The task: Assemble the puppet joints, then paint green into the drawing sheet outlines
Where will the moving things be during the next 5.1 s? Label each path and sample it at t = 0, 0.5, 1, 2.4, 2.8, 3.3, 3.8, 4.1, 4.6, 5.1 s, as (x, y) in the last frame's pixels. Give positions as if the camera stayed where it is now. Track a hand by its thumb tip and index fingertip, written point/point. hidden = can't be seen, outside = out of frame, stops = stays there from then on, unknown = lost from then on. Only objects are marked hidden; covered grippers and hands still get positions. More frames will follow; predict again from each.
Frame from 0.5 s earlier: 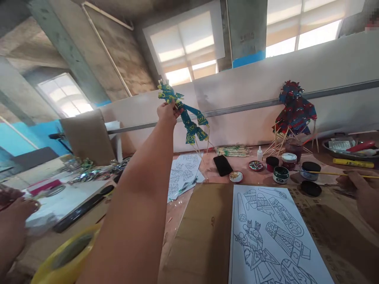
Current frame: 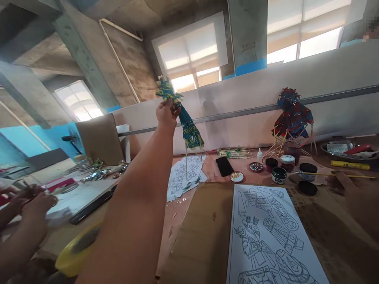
teal and yellow stick puppet: (184, 118) (159, 105) (170, 112) (182, 122) (186, 122) (189, 128) (188, 128) (189, 128) (187, 131) (179, 127)
thin yellow paintbrush: hidden (335, 174) (323, 174) (325, 173) (325, 174) (323, 174) (321, 173) (319, 173) (311, 175) (311, 178)
left hand: (170, 99)/(170, 101) (146, 85)/(148, 84) (158, 97)/(161, 98) (172, 104)/(170, 106) (175, 106)/(174, 107) (179, 110)/(178, 111) (180, 116)/(179, 114) (180, 115)/(179, 113) (178, 117)/(177, 116) (167, 113)/(167, 111)

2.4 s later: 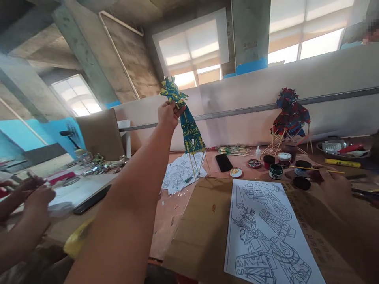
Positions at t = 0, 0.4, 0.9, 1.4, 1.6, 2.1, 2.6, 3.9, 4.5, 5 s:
teal and yellow stick puppet: (185, 118) (189, 119) (191, 125) (190, 124) (191, 125) (190, 127) (182, 123) (181, 118) (184, 121) (186, 123)
thin yellow paintbrush: (319, 170) (319, 171) (317, 170) (315, 170) (314, 169) (306, 171) (305, 174) (297, 179) (297, 182) (299, 182)
left hand: (176, 101)/(174, 102) (179, 103)/(178, 103) (182, 106)/(182, 107) (183, 112)/(182, 110) (183, 111)/(183, 110) (181, 113)/(180, 112) (170, 109)/(171, 107) (171, 101)/(172, 101) (175, 105)/(176, 105) (177, 107)/(178, 106)

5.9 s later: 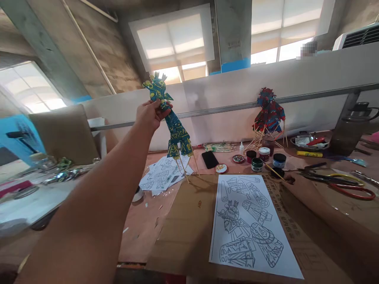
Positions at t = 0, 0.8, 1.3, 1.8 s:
teal and yellow stick puppet: (171, 118) (170, 108) (194, 98) (213, 96)
left hand: (160, 100)/(161, 100) (159, 90)/(159, 91) (187, 78)/(187, 80) (209, 75)/(210, 79)
right hand: (283, 182)/(285, 184) (276, 166)/(279, 162) (219, 100)/(222, 95) (214, 93)/(213, 94)

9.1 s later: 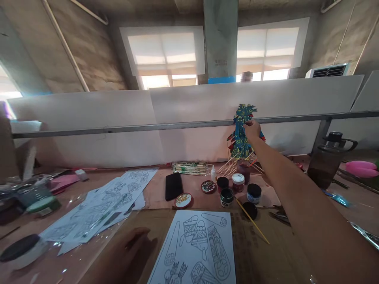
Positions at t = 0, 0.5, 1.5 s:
teal and yellow stick puppet: (241, 132) (247, 127) (214, 113)
right hand: (244, 125)/(245, 124) (250, 119)/(250, 117) (216, 107)/(216, 103)

